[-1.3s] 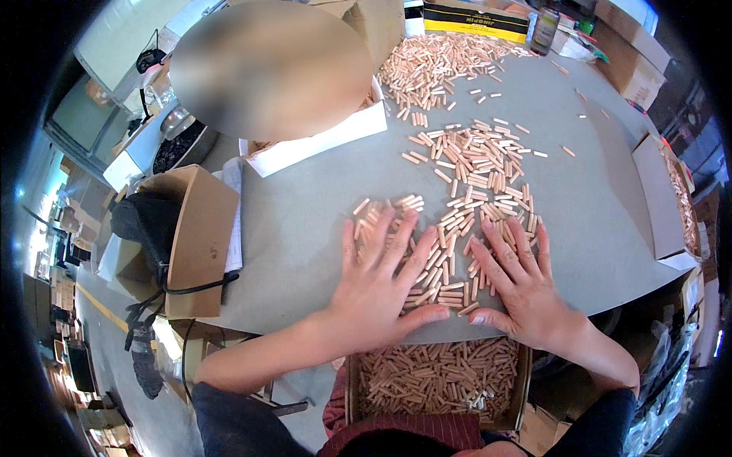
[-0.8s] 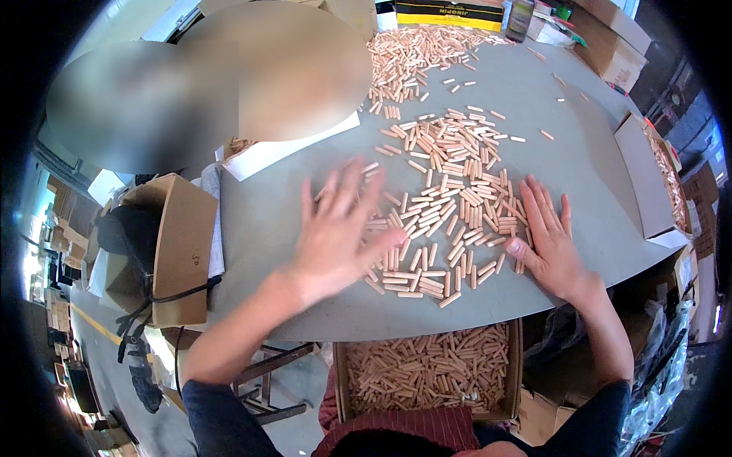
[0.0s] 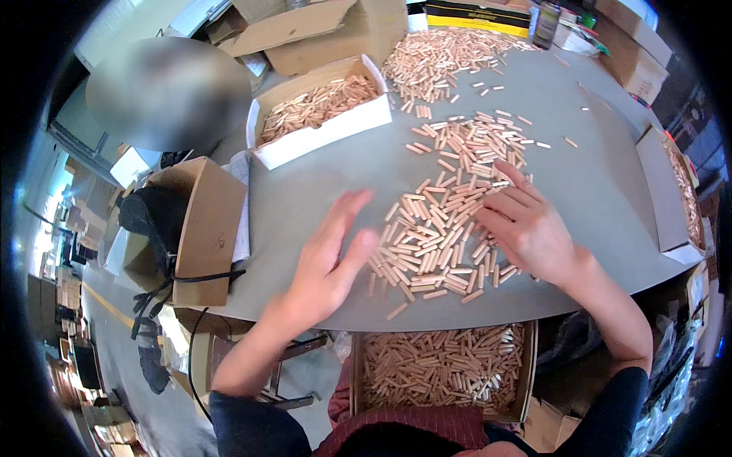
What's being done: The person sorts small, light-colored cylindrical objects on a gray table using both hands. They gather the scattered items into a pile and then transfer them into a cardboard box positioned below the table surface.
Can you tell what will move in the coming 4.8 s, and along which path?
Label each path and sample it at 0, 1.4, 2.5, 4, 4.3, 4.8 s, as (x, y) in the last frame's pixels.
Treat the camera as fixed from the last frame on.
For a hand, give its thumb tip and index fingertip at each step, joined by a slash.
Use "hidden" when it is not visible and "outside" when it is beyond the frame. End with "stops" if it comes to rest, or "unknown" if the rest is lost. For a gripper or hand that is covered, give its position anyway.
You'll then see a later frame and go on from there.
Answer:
bunch of small wooden dowels: (440, 246) (390, 256) (390, 256) (461, 247) (465, 257) (460, 277)
single wooden dowel: hidden (410, 219) (364, 256) hidden hidden hidden
left hand: (368, 233)/(368, 198) (366, 258)/(364, 215) (346, 247)/(348, 250) (413, 313)/(385, 217) (432, 325)/(413, 230) (364, 266)/(347, 222)
right hand: (495, 232)/(490, 222) (422, 217)/(421, 213) (376, 269)/(371, 257) (557, 261)/(558, 224) (526, 290)/(520, 246) (546, 271)/(549, 242)

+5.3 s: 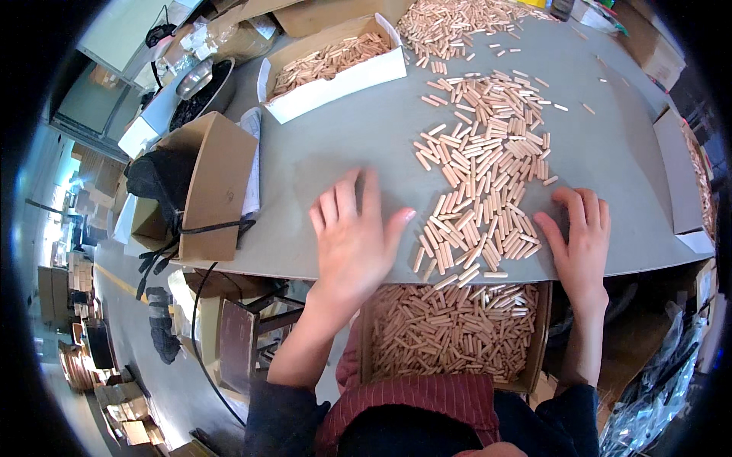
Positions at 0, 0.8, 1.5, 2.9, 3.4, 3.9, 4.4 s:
bunch of small wooden dowels: (475, 234) (473, 235) (473, 239) (471, 253) (476, 218) (477, 230) (468, 251)
left hand: (403, 213)/(371, 169) (417, 225)/(387, 173) (422, 245)/(424, 195) (456, 265)/(415, 190) (439, 197)/(410, 158) (448, 212)/(425, 164) (442, 221)/(428, 175)
right hand: (541, 217)/(560, 197) (513, 284)/(531, 215) (535, 259)/(528, 230) (482, 268)/(516, 217) (514, 202)/(535, 205) (505, 210)/(532, 212) (498, 221)/(526, 216)

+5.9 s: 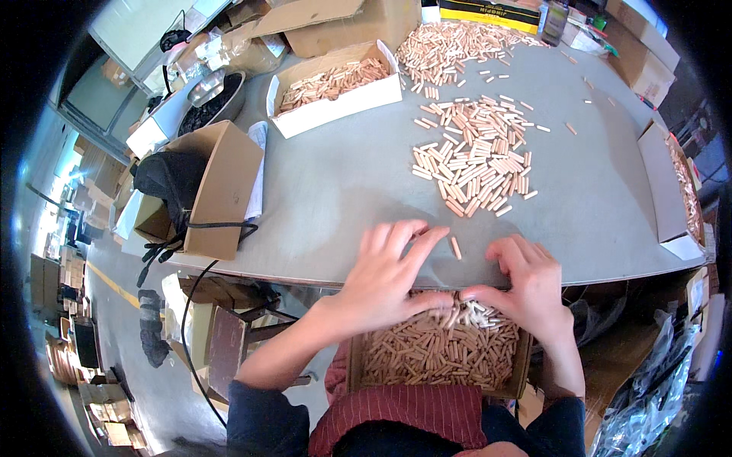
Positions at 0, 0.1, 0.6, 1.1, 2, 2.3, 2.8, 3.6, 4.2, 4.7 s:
bunch of small wooden dowels: (474, 181) (474, 181) (466, 206) (469, 224) (469, 233) (469, 233) (470, 236) (473, 230) (467, 245) (458, 296)
left hand: (439, 288)/(437, 226) (433, 275)/(425, 206) (458, 248)/(457, 173) (439, 285)/(431, 200) (408, 201)/(426, 185) (408, 188)/(410, 162) (426, 228)/(417, 174) (445, 215)/(466, 177) (446, 195)/(444, 154) (465, 297)/(455, 204)
right hand: (469, 285)/(497, 259) (497, 252)/(517, 230) (474, 264)/(480, 193) (502, 295)/(520, 219) (546, 216)/(525, 185) (538, 214)/(545, 190) (511, 235)/(536, 193) (512, 222)/(493, 177) (484, 212)/(492, 173) (449, 313)/(463, 217)

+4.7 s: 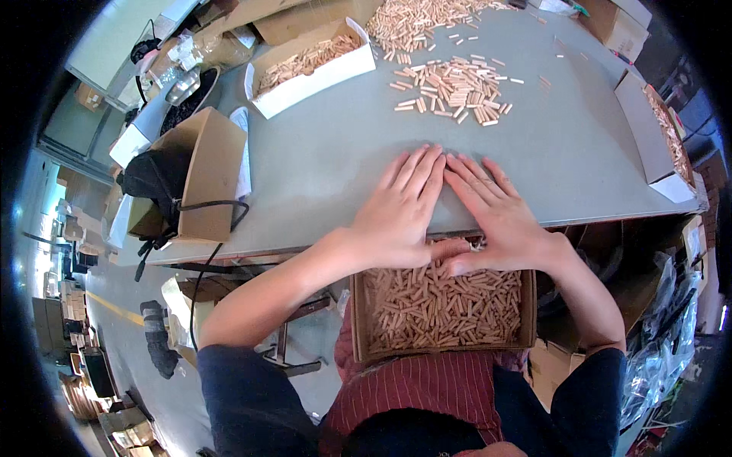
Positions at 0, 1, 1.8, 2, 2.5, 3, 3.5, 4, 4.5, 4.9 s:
bunch of small wooden dowels: (455, 87) (461, 93) (443, 156) stops
single wooden dowel: hidden hidden hidden hidden hidden hidden hidden hidden (410, 150) (396, 124)
left hand: (463, 247)/(440, 157) (478, 143)/(453, 64) (438, 211)/(411, 129) (445, 210)/(437, 142) (435, 209)/(449, 154) (395, 148)/(379, 112) (409, 166)/(398, 120) (405, 197)/(416, 150) (397, 156)/(409, 147) (384, 123)/(387, 116)
right hand: (448, 265)/(449, 169) (449, 111)/(458, 66) (460, 197)/(471, 133) (456, 206)/(457, 140) (459, 208)/(458, 140) (514, 168)/(528, 122) (496, 184)/(503, 130) (540, 171)/(536, 140) stops

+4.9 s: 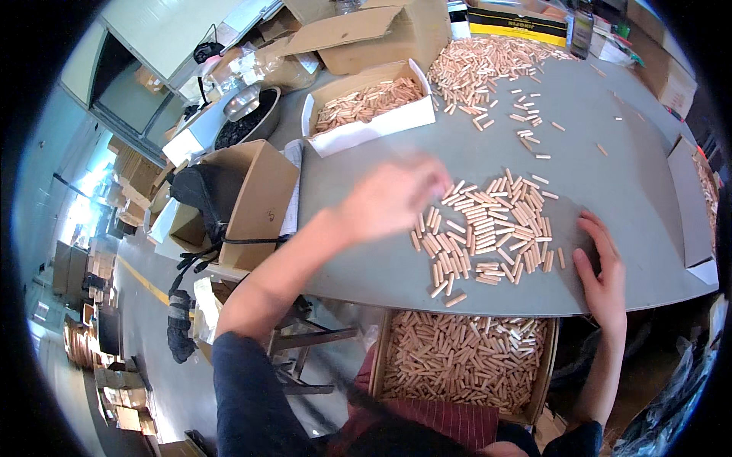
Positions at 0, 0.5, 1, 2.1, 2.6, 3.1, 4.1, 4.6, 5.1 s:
left hand: (434, 187)/(438, 180) (400, 203)/(421, 181) (415, 215)/(426, 199) (440, 305)/(452, 232) (395, 237)/(386, 200) (426, 256)/(427, 212) (438, 264)/(460, 224) (423, 252)/(429, 225) (460, 265)/(438, 221)
right hand: (582, 253)/(582, 224) (583, 253)/(584, 222) (582, 252)/(582, 224) (580, 252)/(589, 214) (576, 248)/(582, 219) (575, 250)/(579, 223) (567, 269)/(554, 241) (571, 262)/(572, 241) (536, 266)/(565, 238)

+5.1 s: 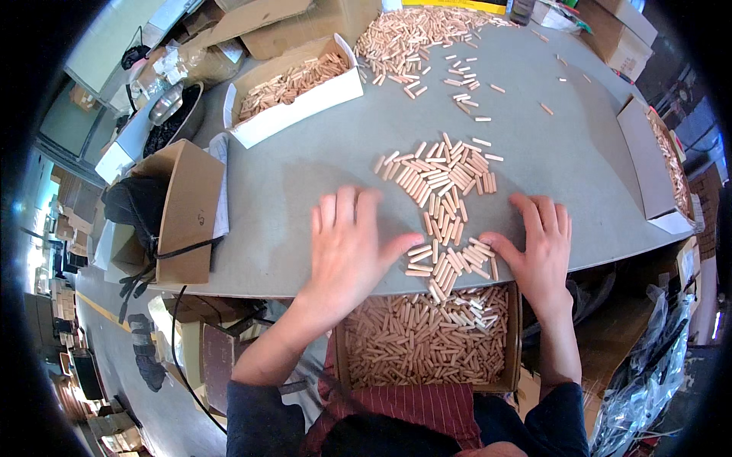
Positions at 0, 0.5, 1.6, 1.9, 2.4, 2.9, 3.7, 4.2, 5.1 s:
bunch of small wooden dowels: (446, 211) (443, 214) (446, 212) (448, 246) (441, 323) hidden hidden hidden hidden
single wooden dowel: (480, 246) (471, 248) (510, 225) (471, 252) (488, 308) (463, 322) (461, 326) (460, 326) hidden
left hand: (407, 240)/(376, 197) (407, 239)/(387, 200) (397, 247)/(422, 216) (399, 263)/(439, 225) (401, 331)/(423, 318) (449, 328)/(455, 319) (453, 337)/(450, 336) (452, 337)/(443, 337) (383, 164)/(391, 170)
right hand: (489, 232)/(517, 201) (486, 257)/(480, 244) (513, 229)/(507, 225) (477, 254)/(469, 246) (491, 313)/(484, 310) (472, 331)/(475, 317) (464, 339)/(468, 327) (457, 339)/(463, 334) (490, 220)/(480, 211)

